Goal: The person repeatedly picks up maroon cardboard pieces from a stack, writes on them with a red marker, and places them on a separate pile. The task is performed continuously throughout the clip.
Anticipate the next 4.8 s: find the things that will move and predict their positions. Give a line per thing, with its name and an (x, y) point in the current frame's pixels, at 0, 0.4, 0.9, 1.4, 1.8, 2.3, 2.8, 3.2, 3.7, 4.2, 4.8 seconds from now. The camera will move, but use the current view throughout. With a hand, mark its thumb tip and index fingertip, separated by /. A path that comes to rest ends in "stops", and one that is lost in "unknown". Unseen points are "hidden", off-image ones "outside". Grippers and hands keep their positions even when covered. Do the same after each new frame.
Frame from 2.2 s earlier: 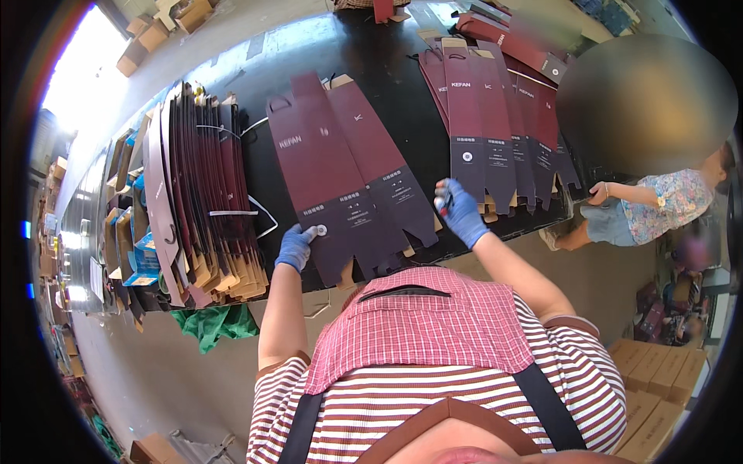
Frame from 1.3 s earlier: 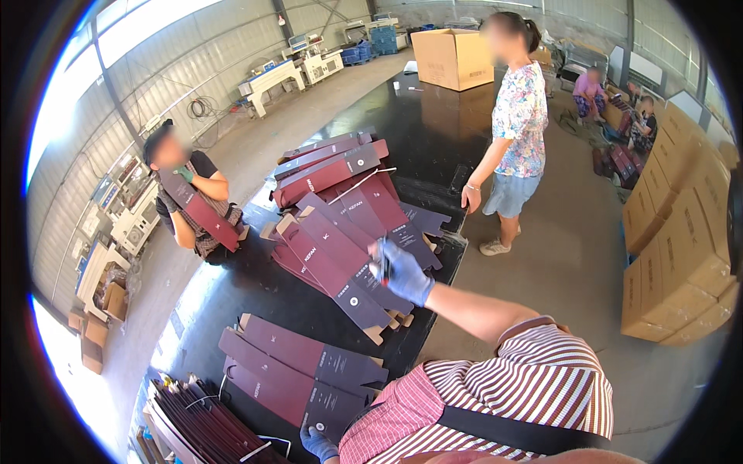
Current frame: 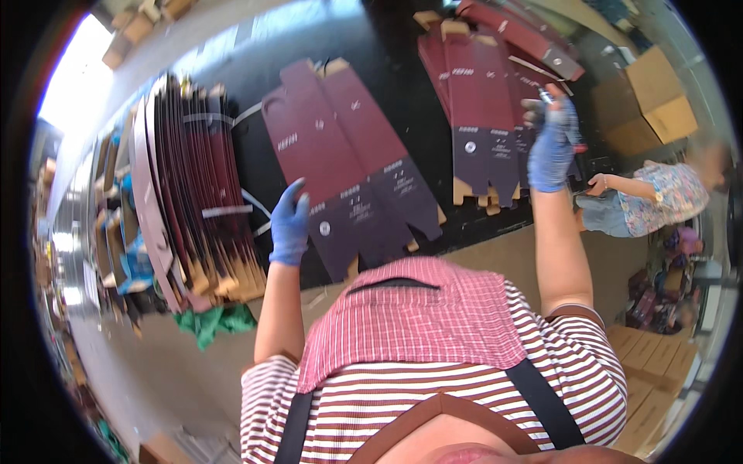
red marker: (562, 121) (457, 166) (430, 169) (427, 173) (428, 171) (389, 189) (388, 189) (427, 164) (431, 174) (381, 208) (426, 172)
maroon flat cardboard box: (377, 151) (377, 151) (377, 151) (377, 151) (377, 151) (377, 151) (377, 151) (377, 151) (378, 146) (357, 138) (351, 149)
left hand: (306, 198)/(302, 183) (390, 227)/(379, 201) (397, 229)/(385, 205) (398, 231)/(386, 207) (399, 229)/(384, 206) (402, 226)/(383, 214) (403, 225)/(384, 216) (372, 218)/(357, 204) (343, 222)/(311, 209) (305, 223)/(306, 218) (343, 209)/(339, 207)
right hand: (543, 100)/(528, 94) (446, 163)/(440, 157) (411, 172)/(410, 170) (409, 178)/(409, 175) (409, 174)/(408, 170) (374, 198)/(370, 192) (375, 199)/(371, 193) (413, 164)/(413, 152) (412, 179)/(418, 165) (358, 201)/(359, 187) (415, 172)/(415, 161)

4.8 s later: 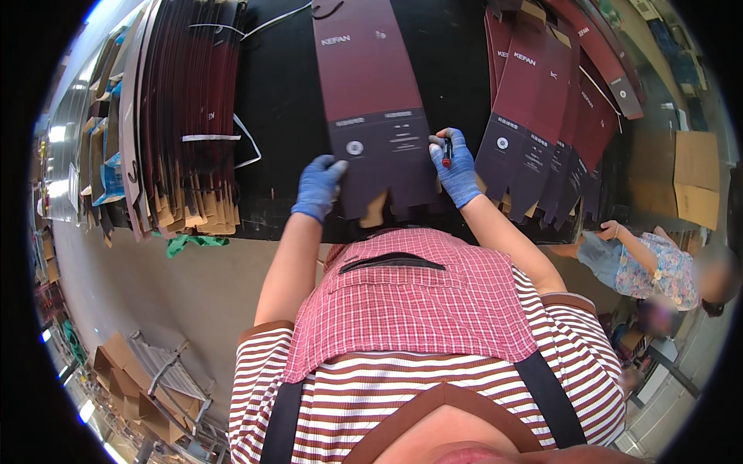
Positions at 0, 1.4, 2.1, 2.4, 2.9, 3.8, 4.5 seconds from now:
red marker: (447, 151) (438, 132) (397, 147) (389, 148) (419, 137) (414, 159) (615, 186)
maroon flat cardboard box: hidden (393, 93) (393, 93) (393, 93) (393, 93) (391, 44) hidden
maroon flat cardboard box: (371, 99) (329, 116) (329, 116) (329, 116) (329, 116) (355, 95) (568, 113)
left hand: (342, 163)/(339, 158) (388, 185)/(389, 160) (389, 187)/(382, 172) (390, 186)/(382, 174) (377, 175)/(372, 158) (325, 147)/(318, 143) (409, 136)/(408, 125)
right hand: (435, 146)/(440, 135) (418, 132)/(419, 126) (379, 150)/(377, 142) (371, 153)/(370, 145) (402, 133)/(401, 117) (407, 150)/(412, 144) (608, 172)/(610, 172)

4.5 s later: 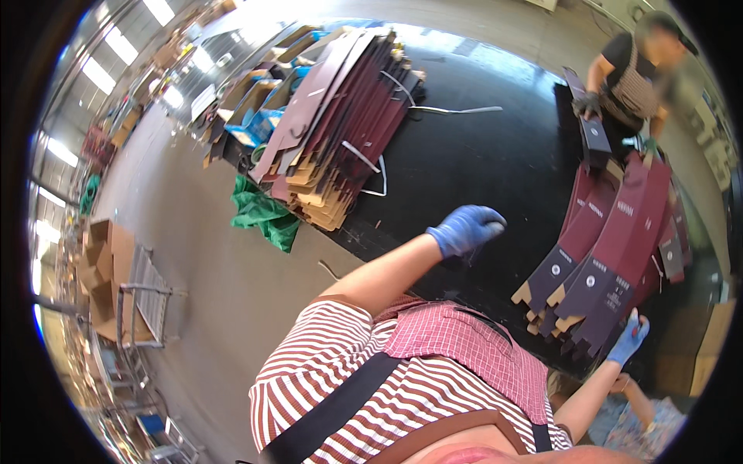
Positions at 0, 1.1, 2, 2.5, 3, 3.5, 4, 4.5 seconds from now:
red marker: (637, 326) (553, 276) (504, 277) (494, 261) (485, 238) (541, 251) (569, 270) (515, 262)
maroon flat cardboard box: hidden (297, 87) (454, 198) (458, 193) (485, 183) (523, 193) (456, 155) (434, 179)
left hand: (497, 226)/(499, 220) (279, 91)/(278, 90) (408, 209)/(395, 194) (418, 221)/(401, 207) (421, 217)/(416, 212) (471, 125)/(486, 114) (441, 109)/(437, 103) (452, 240)/(458, 228)
right hand: (634, 311)/(636, 314) (547, 260)/(550, 255) (496, 270)/(505, 263) (497, 251)/(495, 252) (485, 231)/(485, 232) (551, 230)/(554, 221) (560, 252)/(568, 249) (509, 251)/(507, 247)

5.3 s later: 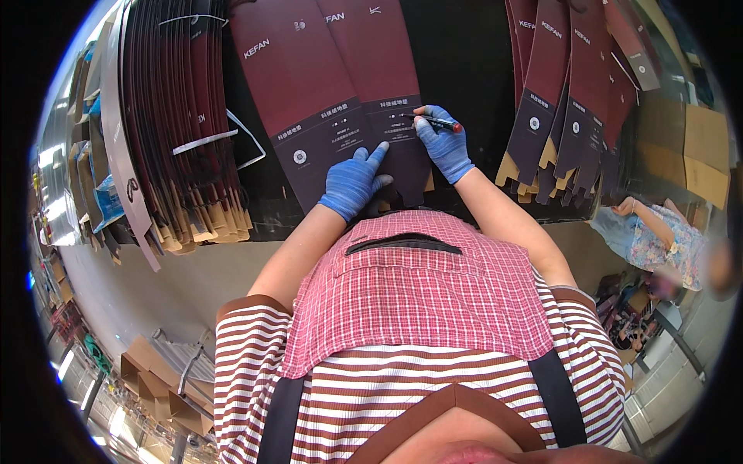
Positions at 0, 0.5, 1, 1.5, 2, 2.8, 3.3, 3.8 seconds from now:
red marker: (438, 122) (437, 117) (385, 115) (377, 115) (391, 121) (439, 90) (491, 115) (476, 120)
maroon flat cardboard box: (308, 99) (308, 99) (308, 99) (308, 99) (302, 97) (386, 58) (416, 65) (437, 70)
maroon flat cardboard box: (381, 79) (381, 79) (381, 79) (381, 79) (383, 59) (384, 56) (411, 63) (353, 71)
left hand: (387, 179)/(383, 144) (388, 179)/(384, 143) (393, 176)/(372, 141) (395, 177)/(373, 151) (321, 148)/(298, 130) (380, 118)/(377, 93) (368, 138)/(365, 127) (325, 143)/(323, 142)
right hand: (416, 120)/(415, 113) (417, 116)/(417, 110) (364, 123)/(364, 113) (359, 124)/(358, 114) (379, 109)/(379, 96) (402, 83)/(416, 63) (482, 105)/(488, 98) (468, 115)/(474, 105)

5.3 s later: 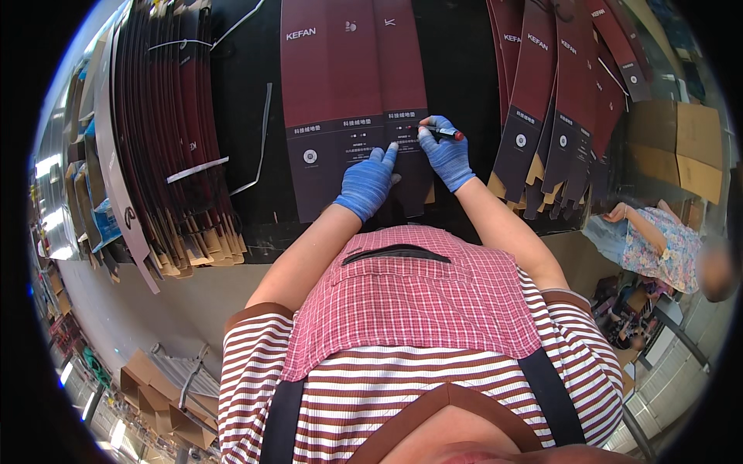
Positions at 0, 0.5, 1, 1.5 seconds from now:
red marker: (442, 132) (406, 141) (397, 137) (458, 150)
left hand: (397, 177)/(391, 144) (390, 171)/(378, 146) (392, 169)/(379, 154) (365, 176)/(372, 153)
right hand: (421, 130)/(423, 123) (384, 143)/(384, 132) (377, 141)/(377, 132) (431, 147)/(429, 137)

